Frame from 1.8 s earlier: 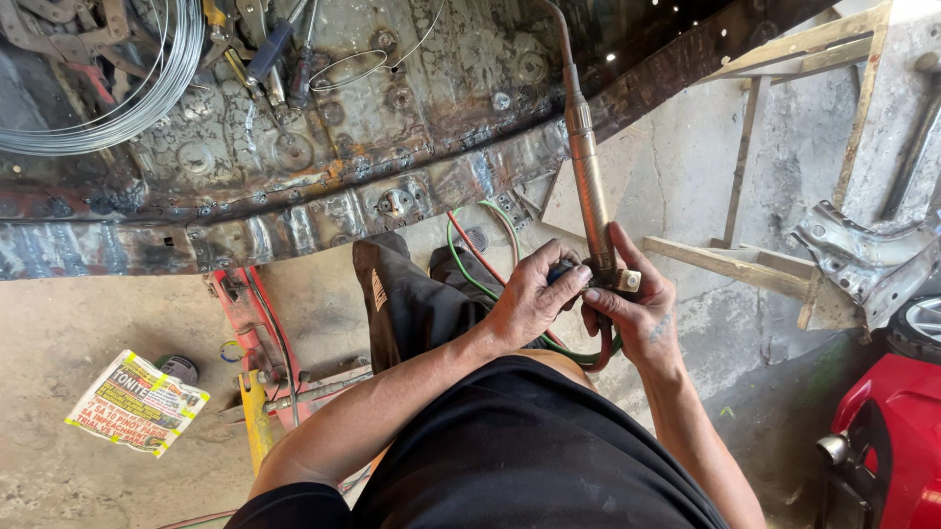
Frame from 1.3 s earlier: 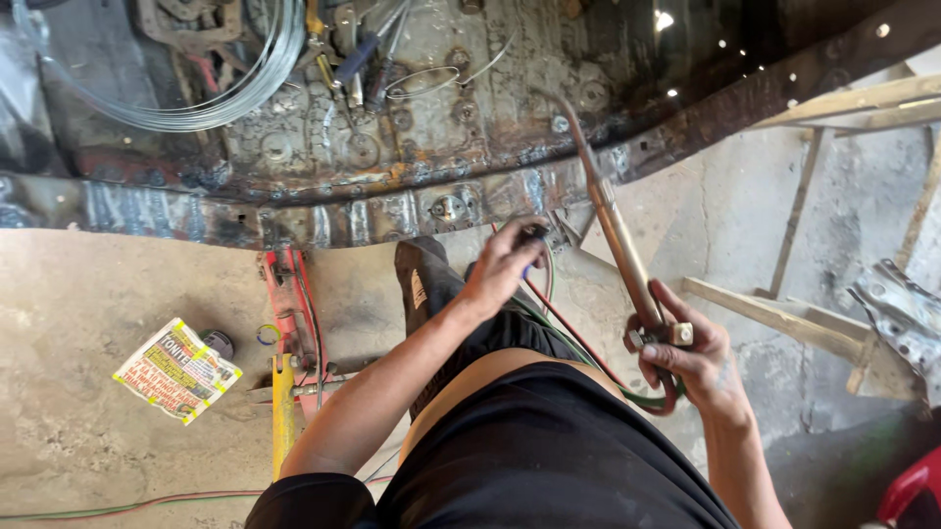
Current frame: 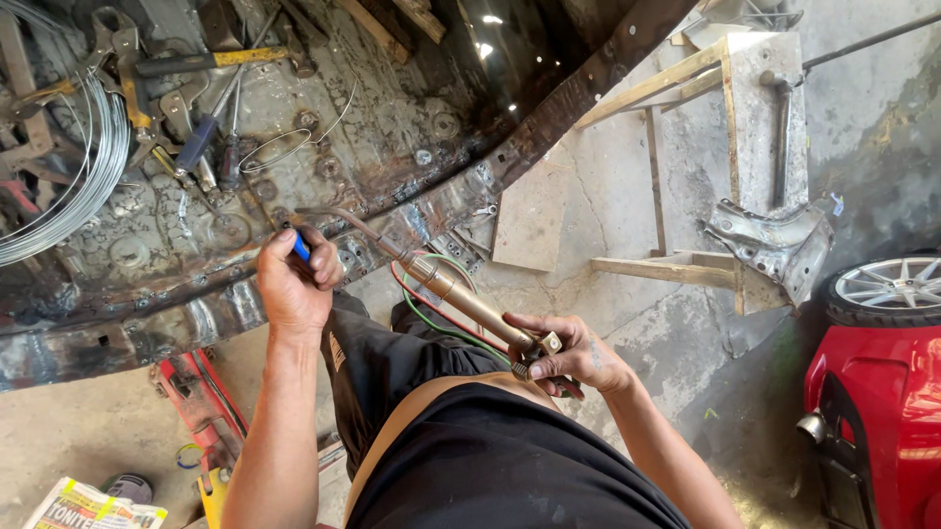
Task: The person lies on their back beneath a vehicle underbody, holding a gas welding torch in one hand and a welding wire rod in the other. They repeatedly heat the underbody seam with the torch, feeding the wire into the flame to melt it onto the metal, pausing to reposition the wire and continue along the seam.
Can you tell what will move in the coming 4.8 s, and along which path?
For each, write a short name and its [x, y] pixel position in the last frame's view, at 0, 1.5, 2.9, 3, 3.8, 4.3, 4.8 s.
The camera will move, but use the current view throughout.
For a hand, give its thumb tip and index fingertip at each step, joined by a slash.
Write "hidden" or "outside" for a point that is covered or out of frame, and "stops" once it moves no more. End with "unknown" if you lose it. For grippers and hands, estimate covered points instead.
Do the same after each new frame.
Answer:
gas welding torch: [456, 294] [512, 236] [512, 248] [509, 245] [528, 261] [516, 265] [503, 259]
blue lighter: [298, 245] [267, 231] [256, 118] stops
bent piece of welding wire: [300, 141] [300, 141] [227, 148] [226, 168] [291, 293] [246, 260] [251, 220]
left hand: [286, 233]/[312, 242] [274, 223]/[255, 203] [218, 160]/[222, 161] [213, 189]/[220, 188] [280, 325]/[281, 332] [241, 291]/[254, 298] [235, 244]/[250, 251]
right hand: [531, 373]/[510, 315] [538, 334]/[526, 325] [511, 365]/[529, 312] [515, 356]/[528, 307] [559, 365]/[555, 306] [547, 377]/[540, 306] [502, 367]/[521, 317]

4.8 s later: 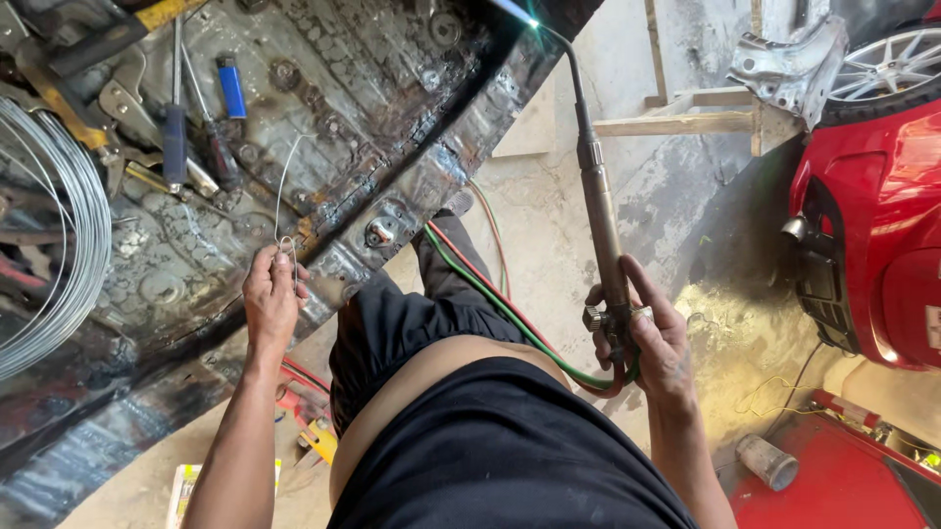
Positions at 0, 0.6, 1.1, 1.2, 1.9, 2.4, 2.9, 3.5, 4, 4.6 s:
gas welding torch: [598, 206] [600, 196] [534, 221] [520, 217] [493, 228] [495, 228] [488, 222] stops
bent piece of welding wire: [278, 213] [319, 195] [344, 206] [345, 201] [364, 203] [364, 201] stops
left hand: [282, 249]/[296, 249] [319, 240]/[330, 231] [341, 245]/[348, 233] [342, 241]/[349, 230] [359, 238]/[365, 225] stops
right hand: [635, 318]/[625, 258] [624, 290]/[625, 242] [562, 286]/[558, 249] [550, 282]/[547, 246] [518, 285]/[513, 248] [518, 282]/[515, 249] [514, 280]/[510, 245] [509, 286]/[510, 243] [509, 295]/[509, 245] [509, 295]/[510, 246]

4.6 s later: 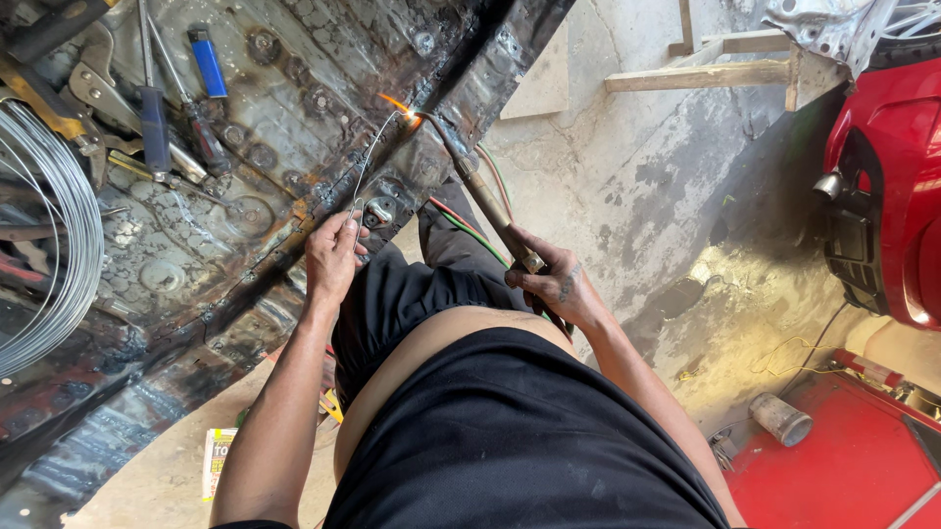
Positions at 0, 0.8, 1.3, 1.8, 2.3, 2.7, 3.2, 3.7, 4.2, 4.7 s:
right hand: [509, 278]/[512, 226] [513, 280]/[514, 227] [516, 282]/[516, 229] [517, 286]/[519, 233] [516, 284]/[517, 233] [516, 281]/[518, 230] [518, 281]/[521, 231] [523, 281]/[524, 230] [529, 265]/[525, 228] [529, 265]/[524, 227]

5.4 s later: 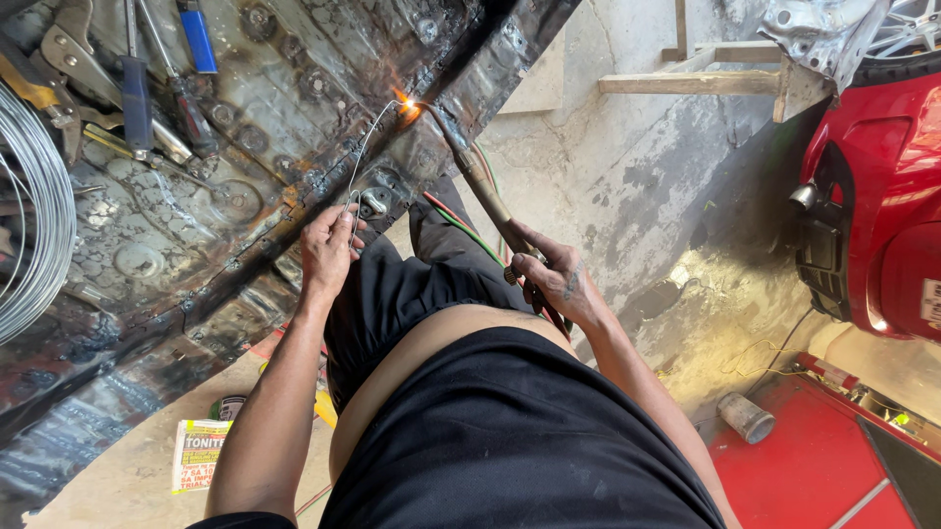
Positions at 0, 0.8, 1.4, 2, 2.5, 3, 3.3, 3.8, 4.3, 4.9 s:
right hand: [516, 258]/[512, 221] [516, 261]/[511, 225] [516, 261]/[510, 225] [504, 279]/[507, 228] [504, 279]/[507, 228] [505, 278]/[508, 229] [504, 276]/[509, 226] [509, 260]/[506, 224] stops

